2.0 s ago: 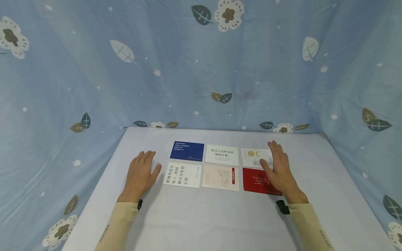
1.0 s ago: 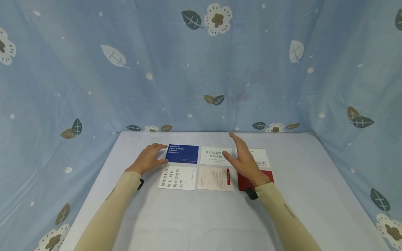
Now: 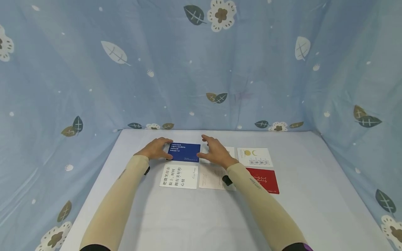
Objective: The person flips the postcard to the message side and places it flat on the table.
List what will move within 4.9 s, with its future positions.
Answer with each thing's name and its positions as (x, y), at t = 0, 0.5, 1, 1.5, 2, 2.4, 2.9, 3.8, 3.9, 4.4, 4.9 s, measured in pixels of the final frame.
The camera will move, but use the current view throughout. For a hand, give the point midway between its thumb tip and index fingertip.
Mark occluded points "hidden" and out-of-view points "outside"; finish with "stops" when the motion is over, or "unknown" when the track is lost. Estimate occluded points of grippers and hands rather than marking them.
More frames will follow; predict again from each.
right hand: (198, 145) (191, 149) (191, 152) (191, 152) (191, 151) (192, 147) (195, 147) (195, 149) (196, 149) (198, 148) (198, 147)

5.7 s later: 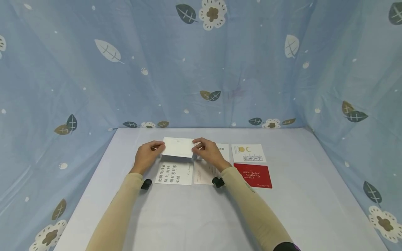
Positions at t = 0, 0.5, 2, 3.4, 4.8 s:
left hand: (161, 145) (160, 143) (163, 146) (164, 148) (158, 153)
right hand: (190, 147) (190, 146) (191, 149) (190, 154) (194, 155)

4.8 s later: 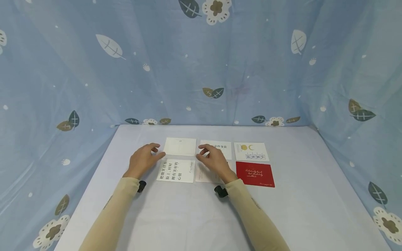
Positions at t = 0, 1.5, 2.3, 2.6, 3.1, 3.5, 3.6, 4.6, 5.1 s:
white postcard with large black characters: (176, 171) (176, 171) (176, 171) (176, 170) (176, 169) (176, 169) (177, 168) (177, 164) (176, 160)
left hand: (160, 151) (162, 167) (162, 168) (162, 168) (162, 166) (161, 163) (160, 163) (159, 167) (160, 163)
right hand: (196, 153) (189, 163) (186, 170) (186, 170) (186, 169) (188, 165) (188, 165) (191, 168) (191, 164)

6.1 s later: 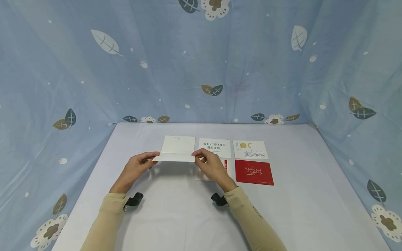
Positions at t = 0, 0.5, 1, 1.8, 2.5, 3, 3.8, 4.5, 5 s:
white postcard with large black characters: (175, 158) (173, 160) (175, 161) (175, 163) (175, 163) (174, 165) (175, 166) (168, 161) (168, 161)
left hand: (155, 159) (154, 157) (157, 159) (159, 160) (159, 159) (159, 160) (158, 162) (160, 162) (173, 168)
right hand: (192, 158) (190, 157) (190, 156) (190, 162) (189, 162) (189, 165) (188, 169) (200, 163) (221, 164)

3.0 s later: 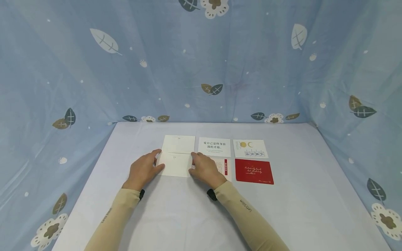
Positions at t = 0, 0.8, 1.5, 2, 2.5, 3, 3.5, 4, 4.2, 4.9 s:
left hand: (159, 160) (158, 162) (160, 162) (173, 167) (190, 170) (194, 167) (196, 167) stops
right hand: (189, 164) (188, 169) (200, 162) (221, 163) (229, 165) (228, 167) (226, 168) stops

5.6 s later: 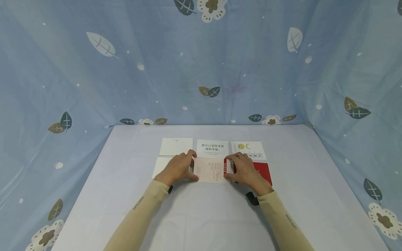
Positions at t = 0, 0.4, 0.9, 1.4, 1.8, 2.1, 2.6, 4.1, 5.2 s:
pale pink postcard with red stripe: (212, 170) (212, 170) (212, 164) (212, 163) (212, 162) (212, 160) (213, 158) (212, 163) (212, 169)
left hand: (195, 170) (195, 166) (194, 160) (194, 158) (194, 165) (195, 162) (194, 159) (196, 158) (196, 164)
right hand: (224, 169) (225, 169) (227, 162) (228, 163) (228, 165) (229, 163) (228, 161) (227, 161) (226, 168)

